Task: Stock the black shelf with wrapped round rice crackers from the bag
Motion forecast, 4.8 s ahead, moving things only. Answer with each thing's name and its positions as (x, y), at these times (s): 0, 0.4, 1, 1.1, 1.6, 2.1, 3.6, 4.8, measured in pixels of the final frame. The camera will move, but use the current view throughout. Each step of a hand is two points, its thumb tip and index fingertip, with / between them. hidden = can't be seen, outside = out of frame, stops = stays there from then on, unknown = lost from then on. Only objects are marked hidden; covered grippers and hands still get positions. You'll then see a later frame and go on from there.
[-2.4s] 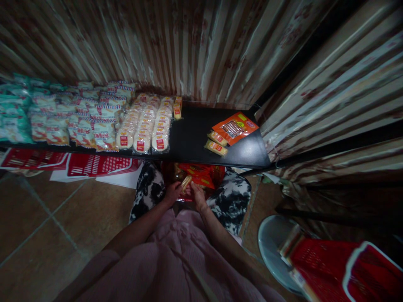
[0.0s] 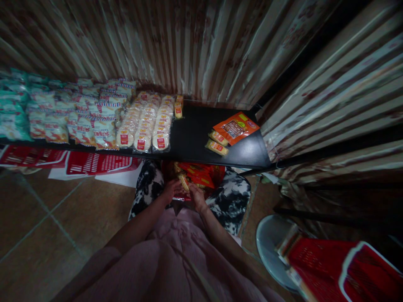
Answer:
small yellow wrapped cracker packet: (184, 183) (185, 183) (186, 183) (186, 183) (187, 181) (186, 175) (186, 140) (182, 124)
left hand: (182, 181)/(182, 181) (182, 181)/(182, 181) (182, 182)/(182, 181) (182, 182)/(183, 181) (183, 179)/(184, 182) (179, 174)/(183, 176) (183, 149)/(184, 143) (185, 134)/(185, 129)
right hand: (188, 186)/(188, 185) (187, 188)/(188, 183) (186, 188)/(189, 184) (187, 189)/(189, 184) (188, 186)/(189, 183) (188, 181)/(188, 176) (188, 145)/(188, 142) (185, 129)/(185, 125)

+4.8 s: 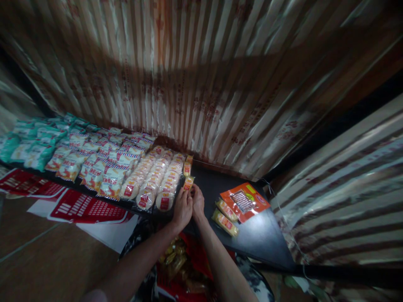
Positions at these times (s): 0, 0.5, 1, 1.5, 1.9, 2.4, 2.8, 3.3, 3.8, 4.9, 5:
small yellow wrapped cracker packet: (188, 185) (187, 180) (187, 176) (186, 174) stops
left hand: (189, 197)/(190, 190) (188, 192)/(189, 184) (188, 188)/(189, 180) (188, 186)/(189, 179) (188, 186)/(190, 179) (188, 185)/(189, 178) (188, 184)/(190, 177) (189, 185)/(190, 176) (189, 186)/(191, 181) (189, 244)/(191, 235) (188, 255)/(190, 244)
right hand: (190, 192)/(191, 186) (190, 187)/(190, 181) (189, 184)/(189, 178) (189, 181)/(189, 177) (189, 182)/(189, 177) (189, 181)/(191, 173) (189, 182)/(189, 173) (189, 183)/(190, 173) (190, 183)/(192, 176) (188, 236)/(182, 227) (187, 246)/(181, 235)

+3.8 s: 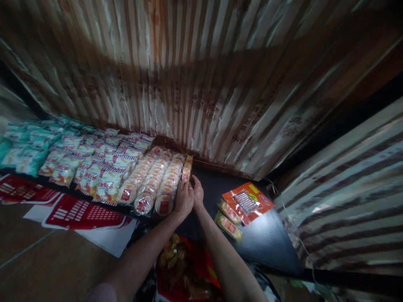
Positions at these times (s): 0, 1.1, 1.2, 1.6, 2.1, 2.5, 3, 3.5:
small yellow wrapped cracker packet: hidden hidden hidden hidden (176, 262) (178, 263) (180, 277) (185, 278)
left hand: (190, 188)/(191, 183) (190, 251)/(192, 241) (190, 262)/(192, 250) (180, 273)/(182, 273) (171, 275)/(173, 267) (171, 271)/(174, 264) (176, 272)/(180, 268) (179, 279)/(184, 275)
right hand: (190, 185)/(192, 177) (189, 242)/(182, 233) (188, 252)/(181, 241) (181, 274)/(177, 266) (182, 280)/(180, 262) (182, 276)/(180, 260) (185, 278)/(183, 268) (190, 282)/(190, 275)

